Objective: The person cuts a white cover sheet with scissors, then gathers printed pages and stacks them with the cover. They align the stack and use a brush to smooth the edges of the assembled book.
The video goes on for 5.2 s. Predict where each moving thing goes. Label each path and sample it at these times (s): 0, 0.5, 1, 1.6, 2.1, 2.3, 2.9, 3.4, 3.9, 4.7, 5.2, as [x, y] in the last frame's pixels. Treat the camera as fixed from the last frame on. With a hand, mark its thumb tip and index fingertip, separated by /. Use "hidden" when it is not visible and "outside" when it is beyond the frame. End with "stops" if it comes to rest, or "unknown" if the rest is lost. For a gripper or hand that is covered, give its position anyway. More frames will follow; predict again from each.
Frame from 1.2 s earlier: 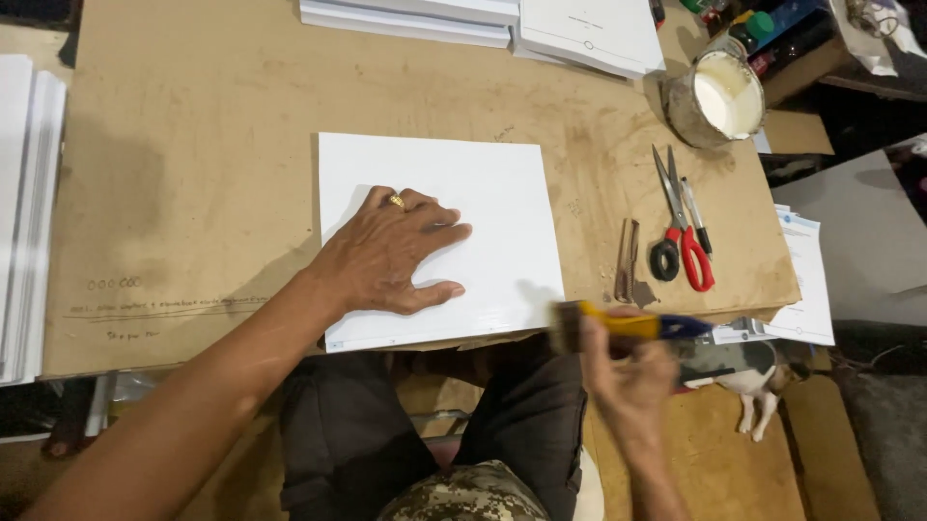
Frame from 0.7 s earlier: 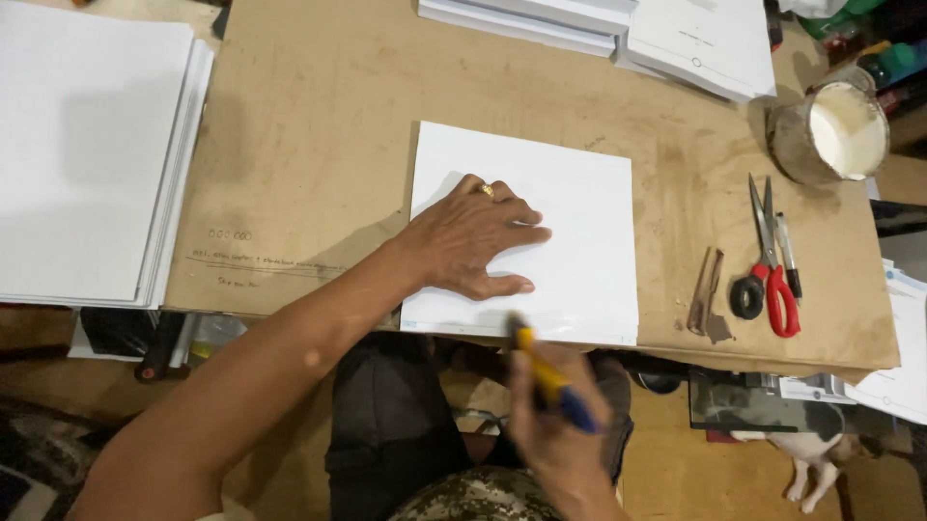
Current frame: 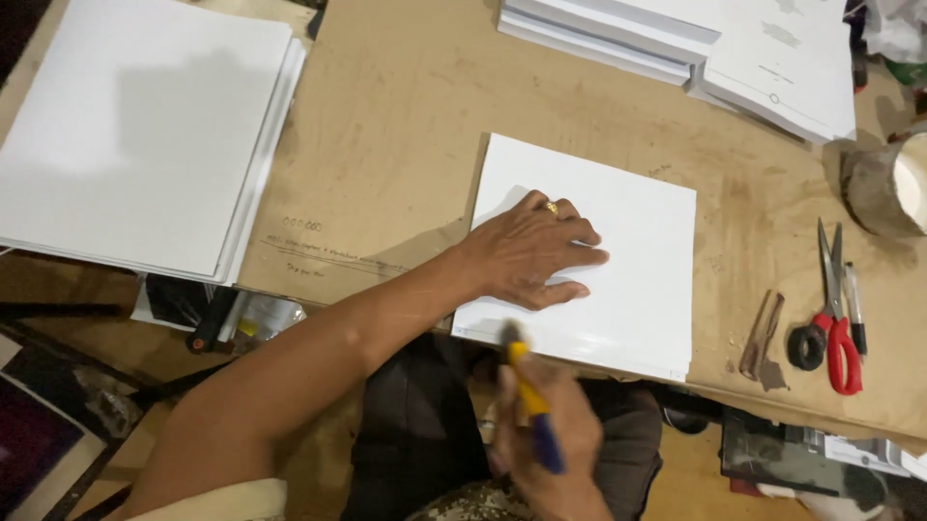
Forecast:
brush with yellow and blue handle: [530, 398] [539, 400] [507, 410] [463, 396] [646, 396] [781, 421] outside outside outside stops
blank white sheet: [579, 253] [579, 253] [579, 253] [579, 253] [579, 253] [579, 253] [579, 253] [579, 253] [579, 253] [604, 252] [818, 201]
left hand: [582, 293]/[601, 263] [581, 296]/[601, 265] [582, 296]/[601, 265] [583, 296]/[603, 265] [578, 315]/[603, 262] [580, 316]/[605, 264] [575, 321]/[603, 261] [580, 278]/[582, 240] [576, 277]/[570, 242] [581, 283]/[577, 242] [537, 203]/[503, 114]
right hand: [510, 376]/[523, 361] [515, 380]/[529, 362] [489, 385]/[500, 367] [447, 377]/[460, 357] [601, 381]/[614, 366] [719, 404]/[733, 397] [856, 439]/[868, 439] outside [771, 194]/[770, 187] [682, 261]/[677, 257] [790, 280]/[789, 266]

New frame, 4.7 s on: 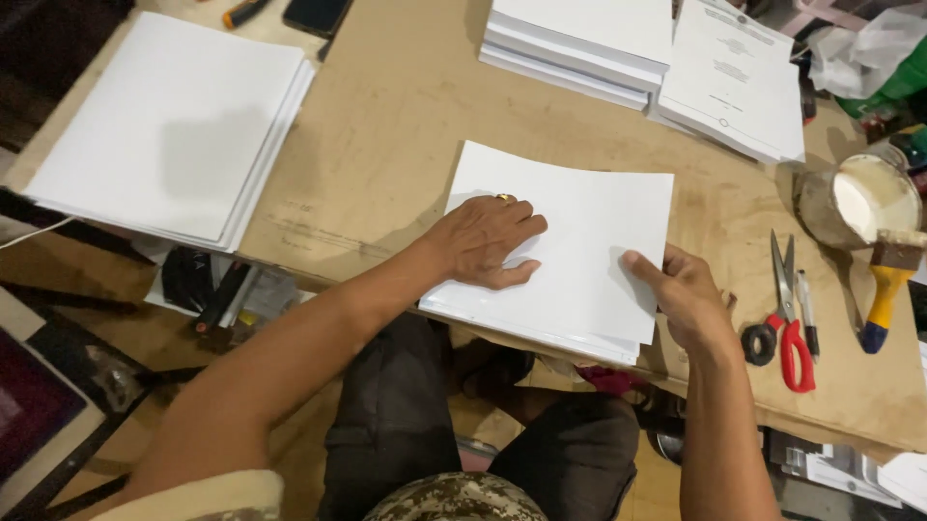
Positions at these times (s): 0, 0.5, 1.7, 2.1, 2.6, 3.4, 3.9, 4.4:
blank white sheet: [558, 243] [742, 199] [768, 215] [769, 216] [751, 216] [858, 195] [709, 221] [584, 240]
blank white sheet: hidden [543, 257] [549, 259] [524, 94] [191, 165] [179, 203] stops
left hand: [534, 267]/[534, 234] [490, 190]/[468, 120] [484, 206]/[468, 158] [402, 15]/outside [88, 95]/[77, 96] [715, 308]/[790, 279] [487, 276]/[500, 196] [439, 331]/[421, 268]
right hand: [628, 253]/[628, 253] [731, 276]/[732, 265] [769, 291]/[774, 269] [768, 290]/[775, 268] [779, 294]/[778, 275] [692, 325]/[757, 294] [761, 324]/[762, 337] [646, 293]/[679, 334]

